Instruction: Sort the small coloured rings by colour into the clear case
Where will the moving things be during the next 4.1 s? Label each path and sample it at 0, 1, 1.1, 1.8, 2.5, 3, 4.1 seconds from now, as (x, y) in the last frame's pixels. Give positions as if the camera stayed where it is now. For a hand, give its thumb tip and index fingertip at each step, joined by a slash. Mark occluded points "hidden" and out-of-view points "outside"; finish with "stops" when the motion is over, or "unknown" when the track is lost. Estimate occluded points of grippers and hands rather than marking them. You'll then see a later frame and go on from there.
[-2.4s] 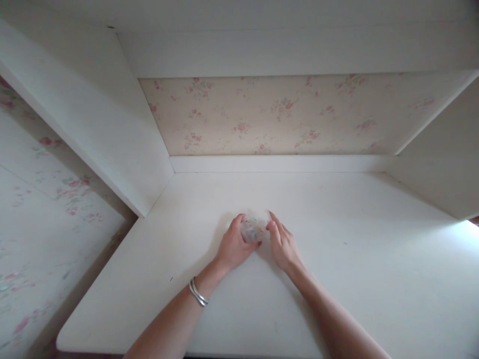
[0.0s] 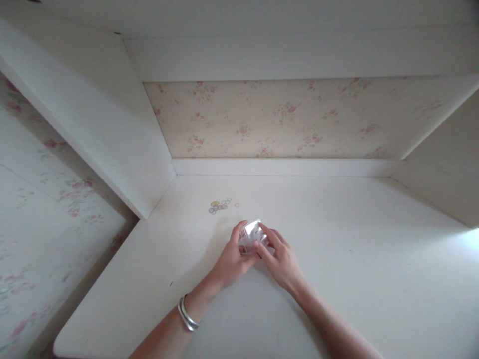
clear plastic case: (252, 236) (249, 235) (250, 234) (252, 239) (253, 237) (256, 236) (265, 241)
left hand: (263, 252)/(250, 223) (250, 238)/(242, 217) (255, 248)/(243, 217) (259, 257)/(248, 221) (260, 257)/(248, 223) (261, 256)/(247, 223) (257, 243)/(256, 237)
right hand: (257, 244)/(258, 225) (263, 240)/(260, 223) (264, 238)/(261, 222) (268, 231)/(262, 222) (263, 237)/(263, 221) (262, 242)/(263, 219) (276, 226)/(268, 224)

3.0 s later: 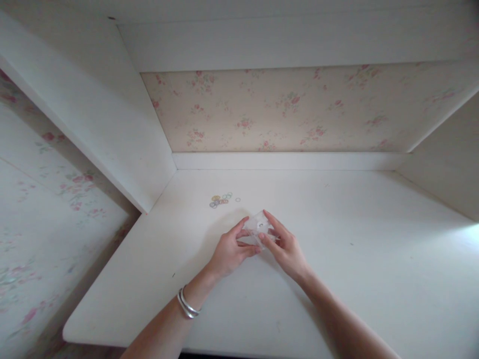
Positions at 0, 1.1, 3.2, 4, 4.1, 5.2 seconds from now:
clear plastic case: (257, 229) (266, 234) (361, 203) (370, 204) stops
bunch of small coloured rings: (220, 200) (220, 200) (220, 200) hidden hidden (234, 200)
left hand: (262, 249)/(248, 217) (258, 237)/(257, 231) (252, 233)/(253, 235) (238, 194)/(230, 193) (238, 194)/(233, 193) (234, 202)/(234, 199)
right hand: (263, 235)/(264, 213) (278, 219)/(270, 218) (375, 200)/(372, 201) (292, 228)/(284, 231) (292, 228)/(284, 231) (282, 235)/(276, 239)

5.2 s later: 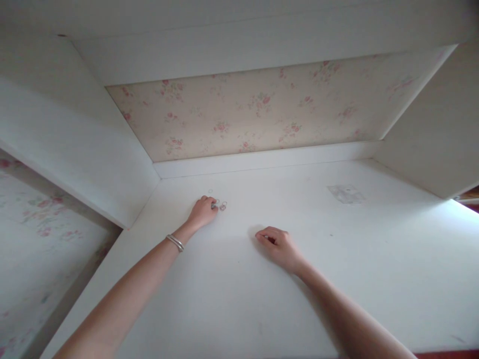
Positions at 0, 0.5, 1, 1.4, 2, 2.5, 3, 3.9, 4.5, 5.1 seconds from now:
bunch of small coloured rings: (217, 204) (216, 199) (219, 202) (239, 213) (234, 209) stops
small pink ring: hidden hidden hidden hidden (243, 221) (243, 221) hidden hidden hidden (216, 250)
left hand: (217, 207)/(218, 204) (205, 195)/(210, 188) (222, 201)/(217, 192) (243, 211)/(242, 201) (225, 212)/(228, 210) (230, 224)/(234, 219) (222, 222)/(228, 219) (225, 224)/(229, 223) (218, 236)/(222, 234) (212, 247)/(217, 250)
right hand: (260, 236)/(256, 240) (260, 237)/(256, 241) (260, 237)/(255, 242) (260, 238)/(255, 244) (258, 239)/(254, 242) (259, 236)/(255, 240) (245, 221)/(241, 220) (240, 231)/(234, 230) (240, 234)/(235, 229) (249, 227)/(247, 226)

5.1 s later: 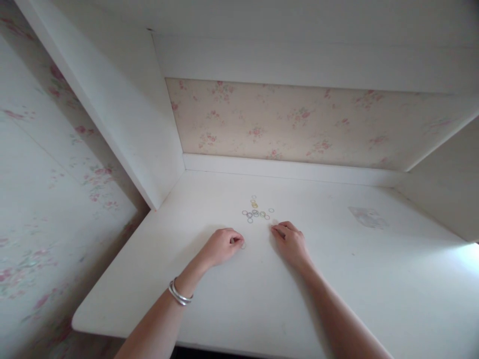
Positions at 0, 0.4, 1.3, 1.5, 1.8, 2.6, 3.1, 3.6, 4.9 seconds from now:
small pink ring: (272, 223) (271, 225) (272, 226) (272, 226) (273, 226) (257, 239) (245, 248) stops
small orange ring: hidden hidden (276, 227) (276, 227) (276, 227) (277, 227) (275, 226) (275, 226) (262, 232)
left hand: (242, 241)/(245, 246) (241, 243)/(246, 247) (240, 230)/(241, 229) (250, 227)/(252, 227) (270, 227)/(270, 228) (262, 227)/(261, 230) (245, 248)/(246, 251) (246, 255)/(246, 250) (240, 240)/(241, 241)
right hand: (275, 230)/(271, 229) (278, 226)/(273, 226) (250, 252)/(242, 253) (261, 244)/(253, 246) (300, 216)/(293, 217) (282, 231)/(276, 233) (281, 231)/(275, 230) (279, 230)/(274, 229) (267, 236)/(261, 238)

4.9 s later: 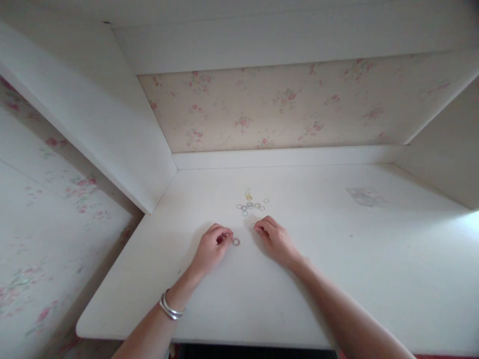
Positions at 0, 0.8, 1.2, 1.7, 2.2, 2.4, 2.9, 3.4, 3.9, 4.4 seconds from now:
small orange ring: (254, 225) (235, 240) (236, 242) hidden hidden hidden hidden hidden hidden hidden
small peach ring: (262, 208) (262, 208) (262, 208) (262, 208) (263, 208) (263, 211) (245, 218) (235, 237) (237, 241) hidden
left hand: (232, 235)/(234, 236) (221, 228)/(222, 224) (225, 227)/(226, 227) (255, 215)/(256, 214) (268, 211)/(268, 210) (267, 213)/(267, 215) (247, 220)/(249, 222) (235, 238)/(236, 242) (237, 244)/(238, 245) (237, 246)/(239, 245)
right hand: (259, 228)/(254, 231) (243, 241)/(236, 243) (272, 216)/(268, 217) (281, 211)/(275, 211) (282, 210)/(275, 210) (281, 211)/(275, 210) (278, 212)/(272, 212) (275, 213)/(271, 213) stops

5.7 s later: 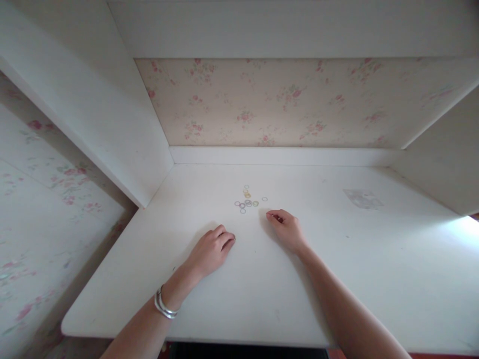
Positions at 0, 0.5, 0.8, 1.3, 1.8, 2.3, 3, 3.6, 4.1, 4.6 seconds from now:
small grey ring: (237, 203) (237, 203) (237, 203) (237, 203) (237, 203) (233, 204) (217, 242) hidden hidden (244, 236)
left hand: (232, 240)/(235, 242) (234, 242)/(235, 243) (232, 238)/(230, 242) (220, 222)/(210, 236) (217, 221)/(207, 234) (218, 222)/(209, 235) (219, 222)/(210, 234) (215, 218)/(206, 231) (217, 220)/(208, 232) (219, 220)/(209, 233)
right hand: (271, 215)/(267, 216) (270, 216)/(266, 216) (269, 217)/(265, 218) (268, 219)/(264, 220) (250, 211)/(246, 210) (235, 203)/(236, 203) (239, 199)/(239, 204) (216, 264)/(216, 268) (232, 251)/(229, 255) (249, 238)/(244, 240)

